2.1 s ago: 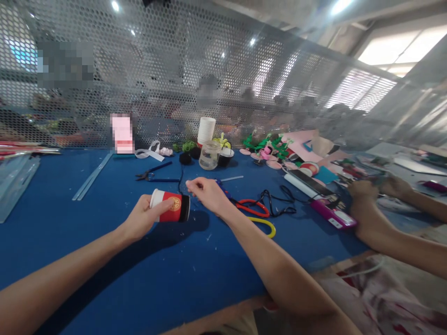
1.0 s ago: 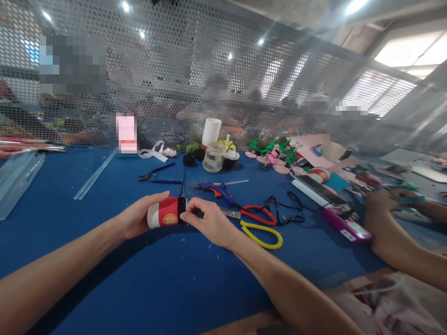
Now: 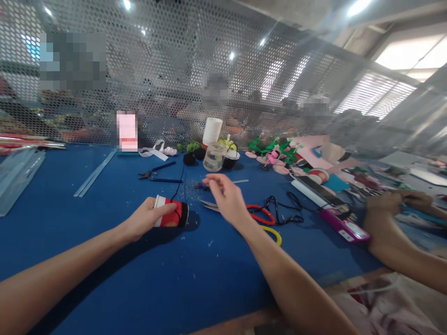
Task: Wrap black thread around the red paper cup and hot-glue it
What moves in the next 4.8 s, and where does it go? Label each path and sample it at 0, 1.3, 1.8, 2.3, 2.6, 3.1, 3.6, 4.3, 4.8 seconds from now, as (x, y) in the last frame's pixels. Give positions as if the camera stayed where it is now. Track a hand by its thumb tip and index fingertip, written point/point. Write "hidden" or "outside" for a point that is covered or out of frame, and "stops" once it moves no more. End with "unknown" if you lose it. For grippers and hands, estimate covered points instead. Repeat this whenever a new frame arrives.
blue hot glue gun: (207, 184) (206, 198) (205, 201) (205, 205) (205, 206) (205, 208) (205, 211) (207, 204) (208, 203)
left hand: (179, 204)/(172, 217) (171, 201)/(165, 210) (174, 200)/(168, 210) (172, 200)/(170, 209) (171, 200)/(171, 207) (171, 199)/(172, 206) (171, 198)/(171, 208) (173, 202)/(161, 214) (174, 205)/(159, 215)
right hand: (211, 181)/(206, 177) (204, 210)/(207, 216) (204, 212)/(215, 221) (206, 215)/(214, 223) (207, 215)/(214, 224) (208, 216)/(212, 223) (209, 219)/(212, 226) (211, 214)/(216, 224) (211, 212)/(217, 222)

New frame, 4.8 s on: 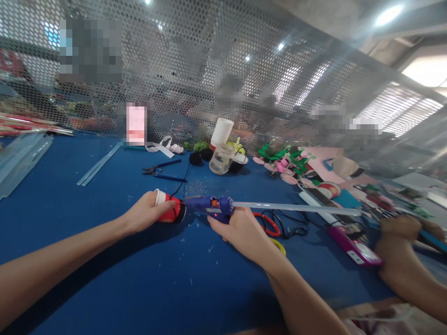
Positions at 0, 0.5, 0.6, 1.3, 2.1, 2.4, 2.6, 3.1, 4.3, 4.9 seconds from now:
blue hot glue gun: (212, 205) (214, 204) (213, 203) (213, 207) (209, 213) (209, 213) (207, 214) (209, 212) (213, 206) (210, 200)
left hand: (177, 204)/(160, 212) (178, 204)/(160, 212) (177, 206)/(160, 213) (176, 203)/(161, 212) (175, 200)/(167, 211) (175, 199)/(171, 209) (176, 199)/(171, 209) (175, 200)/(168, 210) (177, 203)/(160, 212) (176, 206)/(160, 214)
right hand: (214, 215)/(220, 226) (215, 216)/(220, 224) (214, 214)/(219, 223) (214, 218)/(221, 229) (214, 223)/(212, 226) (215, 223)/(210, 226) (214, 224)/(210, 227) (214, 223)/(215, 229) (215, 216)/(219, 226) (209, 212)/(218, 221)

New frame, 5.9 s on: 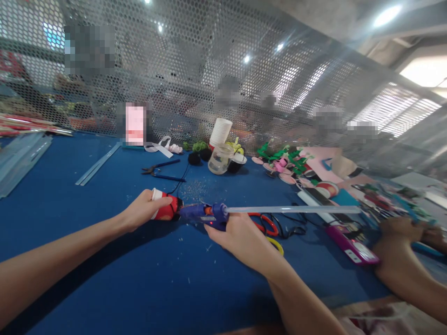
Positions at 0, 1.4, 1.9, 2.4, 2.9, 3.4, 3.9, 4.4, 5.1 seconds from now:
red paper cup: (165, 207) (174, 212) (172, 211) (173, 214) (176, 214) (175, 213) (175, 213) (173, 211) (166, 203)
blue hot glue gun: (206, 213) (224, 195) stops
black thread: (179, 185) (179, 185) (189, 190) (191, 191) (190, 191) (188, 189) (187, 189) (186, 188) (184, 184)
left hand: (174, 200)/(165, 210) (180, 208)/(164, 218) (178, 207)/(168, 216) (180, 208)/(170, 217) (182, 215)/(169, 224) (181, 215)/(170, 225) (181, 213)/(171, 224) (178, 200)/(178, 206) (171, 190)/(171, 194)
right hand: (211, 225)/(214, 231) (193, 188)/(199, 202) (190, 184)/(189, 190) (192, 182)/(192, 191) (189, 185)/(190, 194) (186, 191)/(188, 198) (184, 193)/(187, 201) (187, 191)/(190, 202) (181, 206)/(184, 207)

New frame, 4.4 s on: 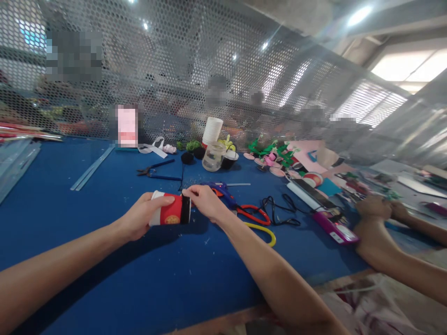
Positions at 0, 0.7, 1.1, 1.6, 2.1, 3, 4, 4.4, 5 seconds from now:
red paper cup: (171, 209) (164, 202) (164, 202) (164, 202) (164, 203) (168, 207) (171, 214) (169, 209) (164, 205)
blue hot glue gun: (221, 191) (221, 191) (221, 191) (221, 191) (221, 191) (221, 191) (221, 191) (218, 188) (210, 189)
left hand: (175, 198)/(176, 204) (167, 189)/(168, 193) (167, 189)/(167, 194) (168, 189)/(168, 196) (168, 190)/(169, 196) (174, 192)/(179, 200) (180, 204)/(174, 215) (177, 200)/(175, 208) (171, 197)/(165, 207)
right hand: (184, 190)/(187, 200) (178, 204)/(181, 205) (178, 205)/(181, 206) (178, 205)/(181, 207) (179, 210)/(182, 209) (188, 211)/(191, 214) (204, 190)/(195, 182) (225, 197)/(226, 196) (206, 200)/(204, 202)

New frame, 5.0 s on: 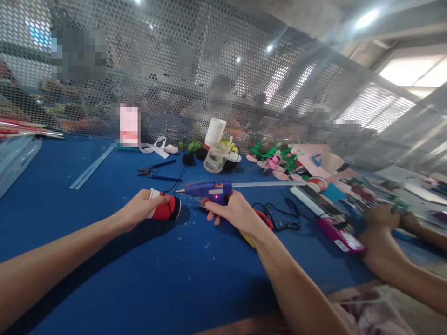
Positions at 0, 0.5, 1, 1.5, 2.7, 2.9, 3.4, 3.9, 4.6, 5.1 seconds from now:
blue hot glue gun: (212, 192) (206, 200) (205, 204) (205, 206) (205, 201) (204, 200) (204, 199) (204, 207) (202, 211) (201, 211)
right hand: (207, 203)/(205, 205) (205, 213)/(210, 218) (208, 216)/(213, 225) (208, 218)/(215, 227) (209, 213)/(215, 223) (207, 211)/(212, 219) (207, 211)/(211, 218) (209, 217)/(212, 226) (209, 222)/(207, 224) (209, 220)/(207, 223)

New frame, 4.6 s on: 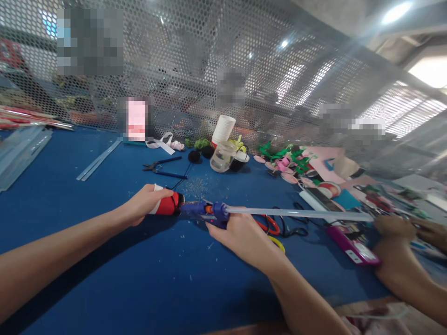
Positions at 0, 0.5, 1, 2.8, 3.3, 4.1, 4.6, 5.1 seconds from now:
red paper cup: (166, 202) (166, 202) (166, 202) (178, 212) (174, 212) (180, 212) stops
blue hot glue gun: (207, 210) (207, 210) (207, 210) (236, 195) stops
black thread: (181, 181) (181, 181) (181, 181) (181, 181) (198, 189) (197, 186) stops

